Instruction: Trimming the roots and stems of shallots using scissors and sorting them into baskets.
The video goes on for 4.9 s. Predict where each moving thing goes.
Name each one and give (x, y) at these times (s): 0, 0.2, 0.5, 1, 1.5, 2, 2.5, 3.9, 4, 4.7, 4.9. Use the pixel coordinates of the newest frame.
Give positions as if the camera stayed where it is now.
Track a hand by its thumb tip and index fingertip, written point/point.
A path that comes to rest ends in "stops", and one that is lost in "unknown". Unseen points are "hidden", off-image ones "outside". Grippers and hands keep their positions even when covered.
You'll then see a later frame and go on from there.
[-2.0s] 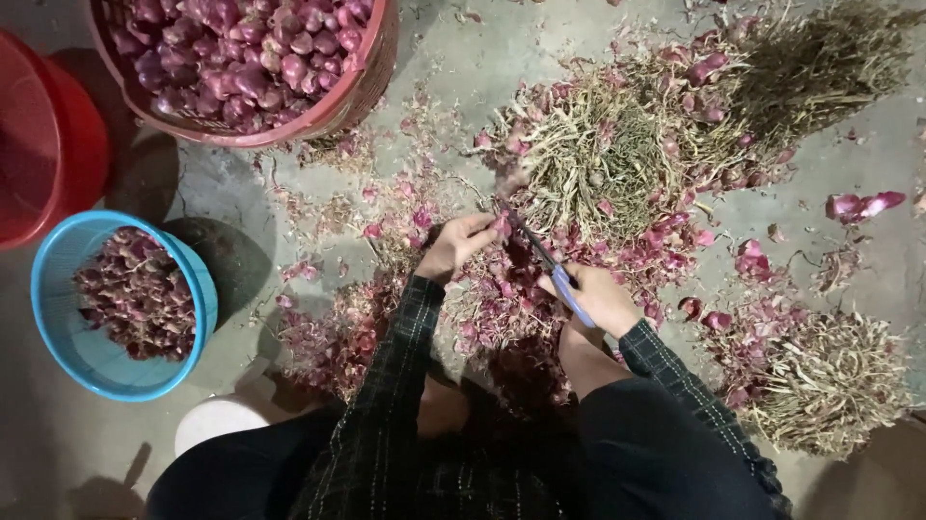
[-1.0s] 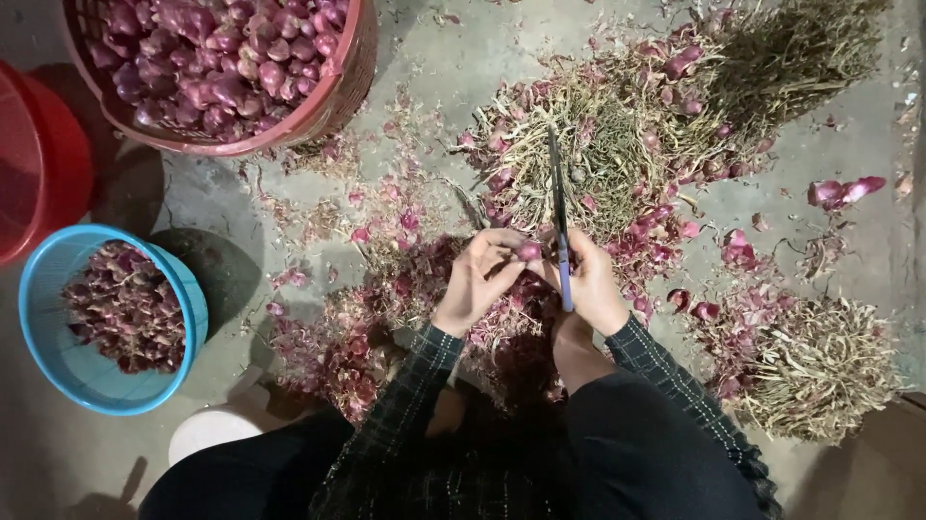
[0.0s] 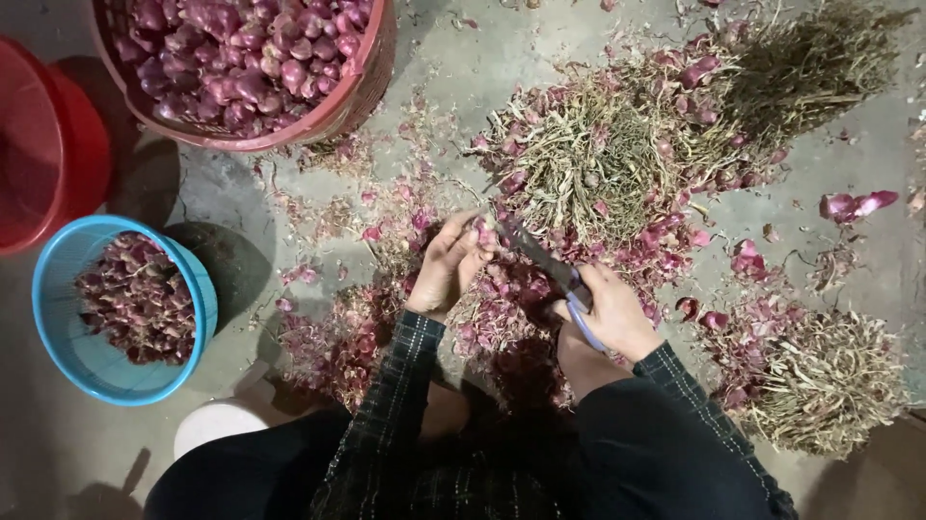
scissors with purple handles: (563, 274) (553, 268) (557, 272) (555, 242) (577, 228) (554, 272) (578, 262) (550, 255) (554, 242) (560, 223) (568, 228)
small purple shallot: (483, 230) (484, 233) (493, 238) (526, 255) (526, 262) (495, 239) (327, 98) hidden hidden hidden hidden
small purple shallot: hidden hidden hidden hidden hidden hidden hidden (490, 238) (496, 238) (524, 258) (527, 247)
left hand: (477, 228)/(484, 206) (484, 232)/(492, 218) (491, 237)/(497, 223) (520, 255)/(525, 241) (530, 270)/(539, 247) (500, 239)/(497, 219) (380, 136)/(387, 126) (492, 245)/(497, 219) (497, 244)/(504, 221) (489, 226)/(507, 236) (517, 251)/(520, 229)
right hand: (557, 309)/(573, 279) (552, 302)/(570, 268) (554, 297)/(577, 290) (536, 267)/(549, 274) (550, 251)/(557, 253) (557, 304)/(573, 279) (574, 282)/(589, 285) (529, 277)/(538, 271) (528, 269)/(535, 257) (524, 270)/(526, 247) (530, 259)/(541, 238)

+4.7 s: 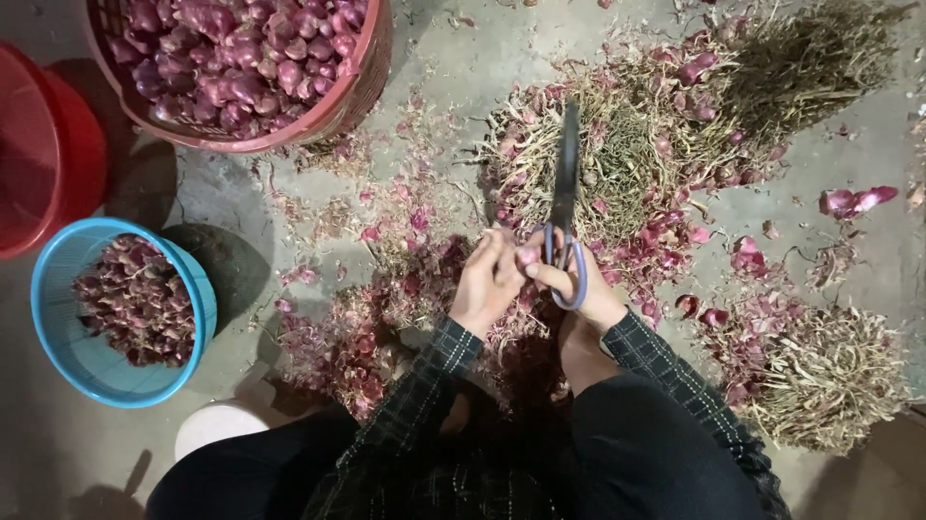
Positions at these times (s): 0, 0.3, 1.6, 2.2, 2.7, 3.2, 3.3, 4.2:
scissors with purple handles: (561, 221) (570, 226) (578, 261) (592, 263) (577, 277) (551, 266) (553, 264) (573, 237)
small purple shallot: hidden hidden hidden (516, 182) (496, 213) (501, 222) (504, 225) (534, 246)
left hand: (490, 224)/(508, 234) (518, 248)/(521, 226) (474, 170)/(476, 162) (519, 196)/(510, 181) (501, 201)/(500, 197) (503, 214)/(506, 207) (505, 218)/(507, 206) (528, 263)/(546, 233)
right hand: (526, 267)/(528, 245) (531, 257)/(542, 236) (571, 277)/(581, 288) (581, 280)/(594, 290) (573, 291)/(582, 305) (544, 274)/(559, 296) (542, 273)/(560, 295) (536, 262)/(548, 244)

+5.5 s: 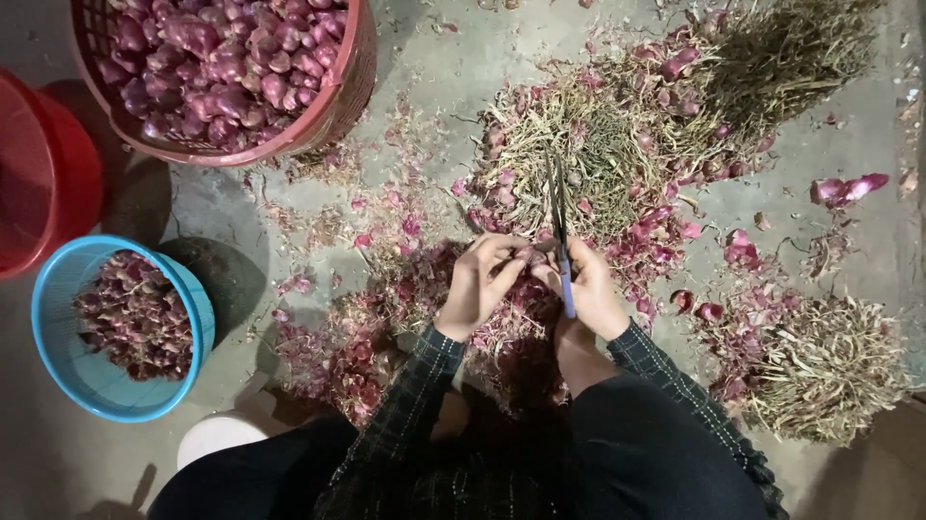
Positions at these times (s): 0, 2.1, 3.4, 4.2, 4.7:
scissors with purple handles: (561, 246) (569, 261) (552, 269) (574, 205) (484, 233)
small purple shallot cluster: hidden hidden (484, 229) (532, 240) (469, 289)
left hand: (527, 264)/(529, 243) (465, 216)/(472, 204) (490, 231)/(486, 221) (517, 236)/(518, 234) (451, 263)/(460, 263)
right hand: (532, 268)/(543, 247) (566, 265)/(568, 296) (543, 283)/(563, 300) (527, 241)/(547, 237) (470, 280)/(476, 284)

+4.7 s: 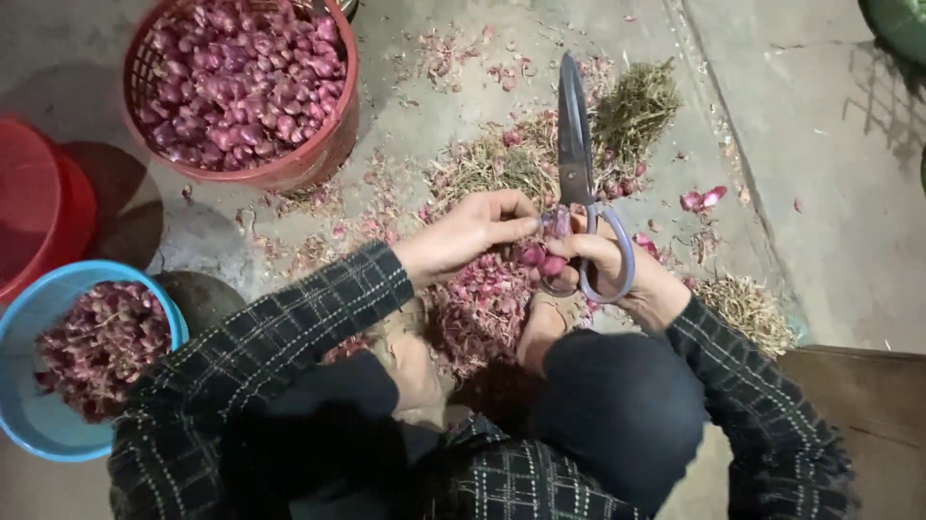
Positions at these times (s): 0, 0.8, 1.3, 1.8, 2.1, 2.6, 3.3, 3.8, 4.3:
scissors with purple handles: (579, 195) (585, 241) (670, 269) (603, 273) (601, 273) (604, 271) (651, 290) (625, 302) (612, 299)
small purple shallot cluster: (544, 248) (415, 223) (434, 216) (452, 211) (536, 217) (544, 225) hidden hidden hidden
small purple shallot: hidden hidden hidden hidden hidden hidden hidden (533, 194) (547, 212)
left hand: (533, 219)/(537, 222) (414, 231)/(422, 203) (195, 230)/(179, 222) (424, 195)/(456, 177) (525, 220)/(537, 202) (546, 220)/(544, 220) (540, 193)/(546, 170) (528, 215)/(535, 211) (545, 197)/(551, 187)
right hand: (552, 239)/(554, 245) (551, 285)/(558, 293) (626, 303)/(633, 312) (601, 298)/(612, 282) (600, 300)/(621, 270) (596, 296)/(625, 290) (649, 306)/(661, 307) (622, 311)/(629, 330) (610, 309)/(618, 327)

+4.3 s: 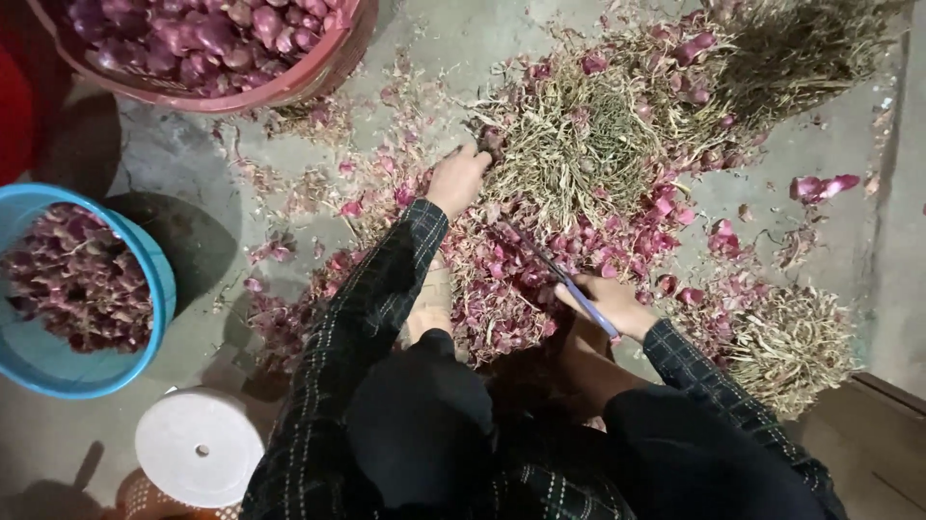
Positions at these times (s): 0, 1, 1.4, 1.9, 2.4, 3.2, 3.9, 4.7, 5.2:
scissors with purple handles: (560, 277) (543, 230) (568, 231) (577, 227) (554, 263) (543, 254) (562, 211) (573, 220) (537, 246)
small purple shallot: (479, 202) (518, 248) (531, 260) (522, 259) hidden hidden hidden hidden hidden
small purple shallot: hidden hidden hidden hidden hidden (482, 198) (530, 227) (534, 238) (520, 253)
left hand: (479, 179)/(483, 167) (513, 257)/(510, 226) (526, 272)/(530, 245) (515, 263)/(534, 248) (466, 187)/(473, 183) (480, 187)/(482, 179) (521, 234)/(539, 206) (517, 232)/(542, 224) (534, 242)/(533, 236)
right hand: (559, 290)/(571, 302) (523, 261)/(540, 264) (540, 255)/(544, 252) (546, 261)/(546, 260) (552, 293)/(565, 286) (540, 269)/(544, 281) (532, 241)/(547, 229) (538, 258)/(551, 252) (534, 266)/(546, 243)

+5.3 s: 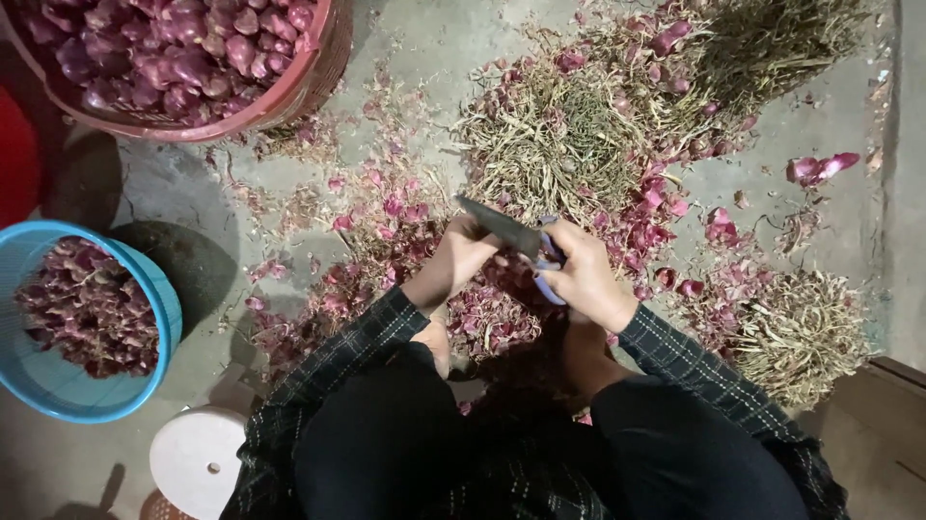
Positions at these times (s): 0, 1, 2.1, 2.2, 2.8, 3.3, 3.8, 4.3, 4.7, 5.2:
scissors with purple handles: (531, 244) (567, 215) (547, 252) (547, 252) (555, 240) (584, 253) (573, 258) (574, 248) (574, 254) (555, 268)
small purple shallot: (502, 253) (498, 217) (474, 215) (474, 217) hidden hidden hidden hidden hidden hidden
small purple shallot: hidden hidden hidden hidden hidden hidden hidden hidden (488, 208) (468, 204)
left hand: (509, 233)/(511, 233) (493, 217)/(504, 205) (471, 213)/(470, 206) (468, 212)/(470, 205) (99, 255)/(74, 245) (477, 158)/(480, 134) (497, 210)/(491, 169) (490, 264)/(498, 237) (493, 225)/(489, 205) (472, 213)/(471, 195)
right hand: (523, 261)/(534, 238) (526, 245)/(534, 230) (543, 279)/(568, 266) (545, 279)/(567, 269) (547, 257)/(572, 266) (582, 265)/(595, 268) (567, 283)/(586, 285) (574, 265)/(583, 267) (578, 267)/(579, 265) (556, 283)/(564, 296)

